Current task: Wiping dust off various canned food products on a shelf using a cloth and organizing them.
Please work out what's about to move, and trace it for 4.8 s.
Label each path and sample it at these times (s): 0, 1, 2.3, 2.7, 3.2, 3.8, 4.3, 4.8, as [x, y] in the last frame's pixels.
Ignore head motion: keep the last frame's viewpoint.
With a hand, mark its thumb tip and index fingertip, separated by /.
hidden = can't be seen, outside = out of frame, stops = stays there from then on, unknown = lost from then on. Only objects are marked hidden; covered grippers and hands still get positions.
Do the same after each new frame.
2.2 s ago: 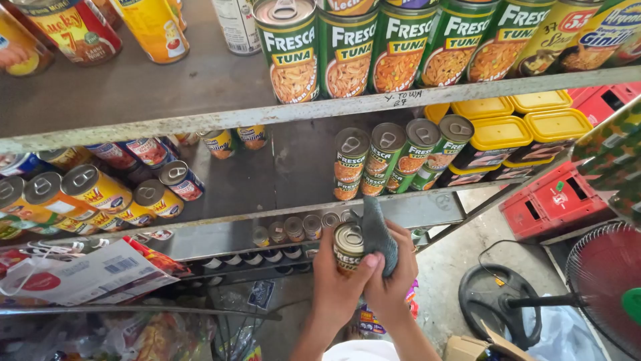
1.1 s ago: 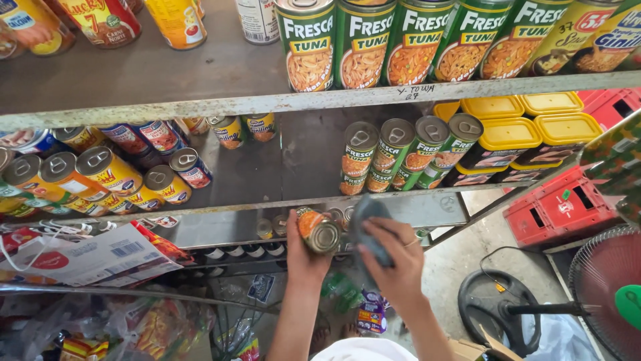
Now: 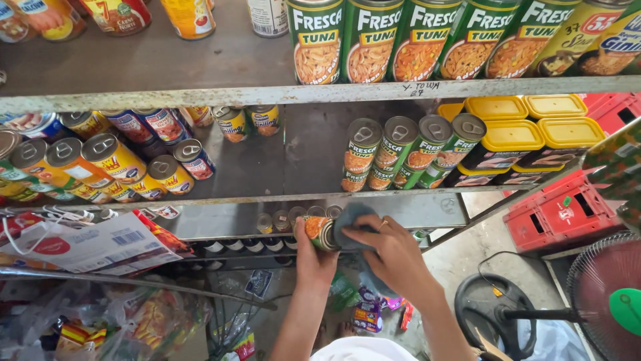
blue-gray cloth: [353, 225] [338, 237] [362, 218] [359, 220] [361, 242] [347, 232] [390, 238] [336, 216]
green Fresca tuna can: [320, 232] [301, 235] [333, 235] [332, 239] [324, 236] [333, 243] [331, 249] [323, 236]
left hand: [297, 222]/[317, 215] [300, 224]/[302, 219] [350, 241]/[337, 211] [341, 248]/[334, 220] [334, 239]/[322, 216] [347, 252]/[337, 223] [347, 247]/[329, 220] [301, 214]/[330, 205]
right hand: [369, 254]/[344, 231] [353, 264]/[330, 238] [368, 241]/[350, 219] [362, 253]/[336, 232] [369, 276]/[338, 251] [352, 257]/[341, 243] [392, 222]/[395, 201] [330, 238]/[329, 210]

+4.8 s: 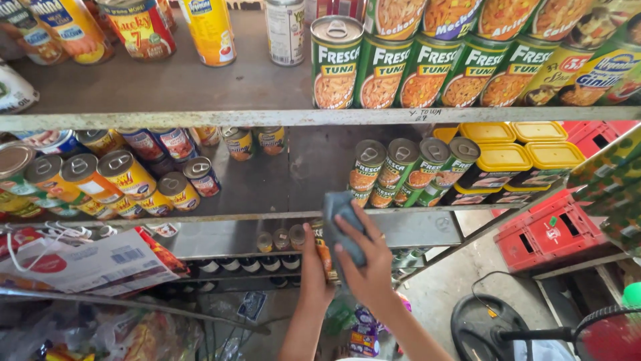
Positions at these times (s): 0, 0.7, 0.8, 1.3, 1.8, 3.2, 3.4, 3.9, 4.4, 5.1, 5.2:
blue-gray cloth: [343, 229] [364, 235] [370, 230] [382, 220] [387, 220] [364, 144] [375, 155] [375, 155] [373, 168] [394, 220] [384, 222]
green Fresca tuna can: [327, 251] [345, 239] [349, 248] [355, 246] [353, 248] outside outside outside outside stops
left hand: [305, 229]/[333, 220] [340, 232]/[350, 234] [333, 229]/[342, 222] [363, 243]/[357, 226] [343, 236]/[356, 227] [347, 5]/outside outside outside [330, 29]/outside [344, 93]/[295, 53] [344, 92]/[299, 53]
right hand: [337, 251]/[336, 222] [360, 239]/[368, 224] [365, 234]/[375, 221] [390, 229]/[388, 215] [392, 226]/[400, 209] [344, 87]/[363, 9] [342, 92]/outside [341, 97]/outside [337, 110]/[364, 6] [379, 183]/[383, 143] [366, 181]/[375, 134]

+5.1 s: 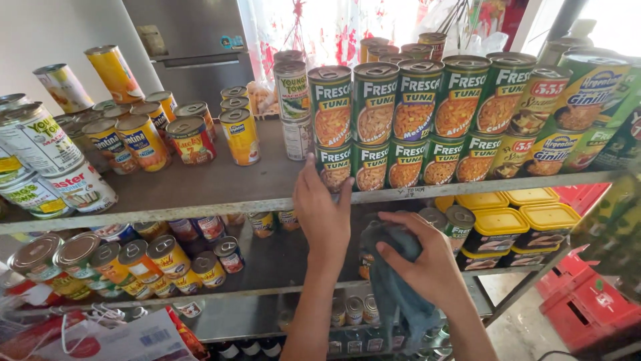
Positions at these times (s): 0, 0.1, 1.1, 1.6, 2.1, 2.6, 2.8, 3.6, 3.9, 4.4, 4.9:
blue-gray cloth: [399, 281] [390, 282] [372, 256] [426, 282] [405, 294] [379, 264] [363, 281] [413, 309] [410, 310] [416, 302] [412, 324]
green Fresca tuna can: [374, 234] [374, 234] [374, 234] [374, 234] [373, 237] [358, 278] [341, 294] [388, 317] [383, 328] [392, 305] [384, 315]
left hand: [347, 180]/[310, 155] [347, 179]/[312, 155] [345, 181]/[314, 153] [370, 267]/[365, 252] [383, 243]/[365, 224] [359, 284]/[364, 272] [329, 293]/[347, 282] [389, 301]/[387, 297] [363, 301]/[368, 295] [411, 314]/[394, 293] [426, 352]/[391, 301]
right hand: [382, 248]/[382, 215] [371, 247]/[374, 209] [362, 219]/[363, 183] [422, 245]/[424, 227] [403, 264]/[415, 251] [376, 289]/[383, 272] [356, 313]/[352, 288] [411, 313]/[416, 291] [404, 310]/[406, 291] [414, 310]/[414, 288] [415, 331]/[408, 318]

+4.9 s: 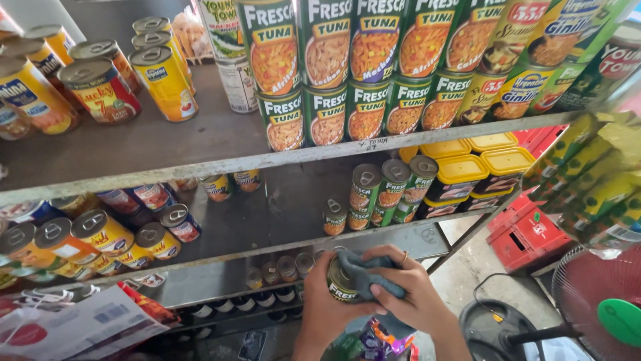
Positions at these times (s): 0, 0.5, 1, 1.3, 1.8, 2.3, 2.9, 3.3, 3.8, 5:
blue-gray cloth: [373, 283] [361, 283] [358, 295] [352, 289] [347, 296] [314, 315] [321, 323] [259, 302] [290, 311] [313, 296]
green Fresca tuna can: [343, 281] [333, 287] [324, 281] [326, 285] [320, 290] [291, 313] [264, 328] [249, 301] [286, 319] [300, 312]
left hand: [385, 309]/[351, 262] [371, 323]/[334, 261] [360, 304]/[327, 261] [353, 308]/[332, 264] [353, 314]/[326, 270] [331, 339]/[296, 288] [302, 333]/[261, 295] [251, 301]/[267, 277] [271, 290]/[277, 279] [293, 298]/[301, 289]
right hand: [375, 289]/[368, 277] [360, 302]/[343, 282] [359, 310]/[345, 289] [352, 312]/[337, 282] [351, 313]/[337, 287] [316, 320]/[309, 303] [313, 307]/[322, 287] [254, 339]/[247, 313] [286, 295]/[284, 274] [314, 289]/[311, 269]

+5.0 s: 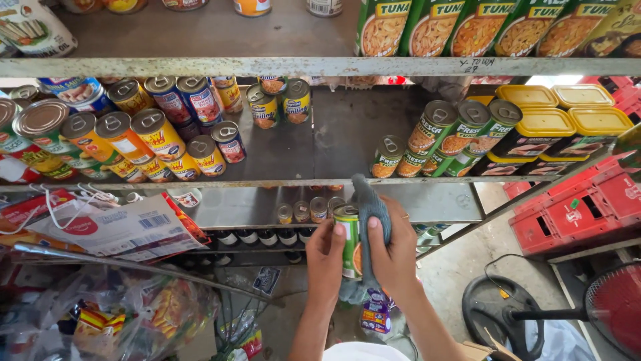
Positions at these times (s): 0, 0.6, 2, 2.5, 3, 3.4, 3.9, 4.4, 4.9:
blue-gray cloth: [371, 226] [375, 225] [378, 230] [380, 228] [384, 224] [361, 238] [355, 231] [364, 242] [396, 249]
green Fresca tuna can: [350, 242] [354, 242] [357, 242] [356, 241] [338, 229] [333, 229] [326, 230] [327, 224] [329, 219]
left hand: [342, 227]/[347, 222] [342, 221]/[353, 219] [341, 225]/[354, 226] [336, 221]/[353, 226] [317, 213]/[334, 209] [315, 212]/[344, 212] [315, 219]/[340, 214] [315, 213]/[332, 207] [341, 214]/[327, 199]
right hand: [374, 218]/[371, 199] [380, 221]/[378, 204] [380, 218]/[380, 199] [382, 217]/[383, 200] [391, 230]/[393, 205] [372, 269]/[346, 252] [370, 257]/[341, 237] [371, 257]/[346, 228] [402, 238]/[392, 212]

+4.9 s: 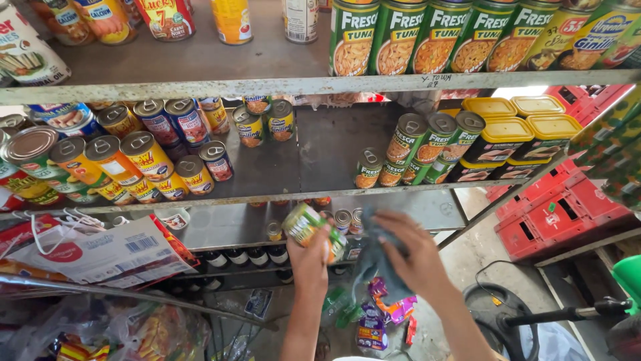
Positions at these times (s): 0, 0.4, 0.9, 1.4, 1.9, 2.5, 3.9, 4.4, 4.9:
blue-gray cloth: [379, 256] [355, 238] [365, 237] [361, 241] [364, 243] [377, 241] [357, 257] [354, 246] [359, 246]
green Fresca tuna can: [314, 233] [332, 248] [332, 242] [336, 246] [334, 247] [334, 250] [332, 257] [332, 252] [332, 247]
left hand: [326, 227]/[312, 214] [355, 251]/[339, 229] [348, 239]/[334, 225] [348, 248]/[337, 229] [354, 255]/[334, 231] [359, 262]/[330, 235] [316, 248]/[326, 235] [324, 243]/[321, 227] [355, 252]/[339, 228]
right hand: [384, 245]/[373, 221] [379, 272]/[340, 248] [384, 265]/[354, 239] [375, 273]/[346, 249] [381, 269]/[351, 254] [389, 244]/[363, 220] [345, 253]/[363, 227] [363, 238]/[355, 210] [350, 241]/[361, 223]

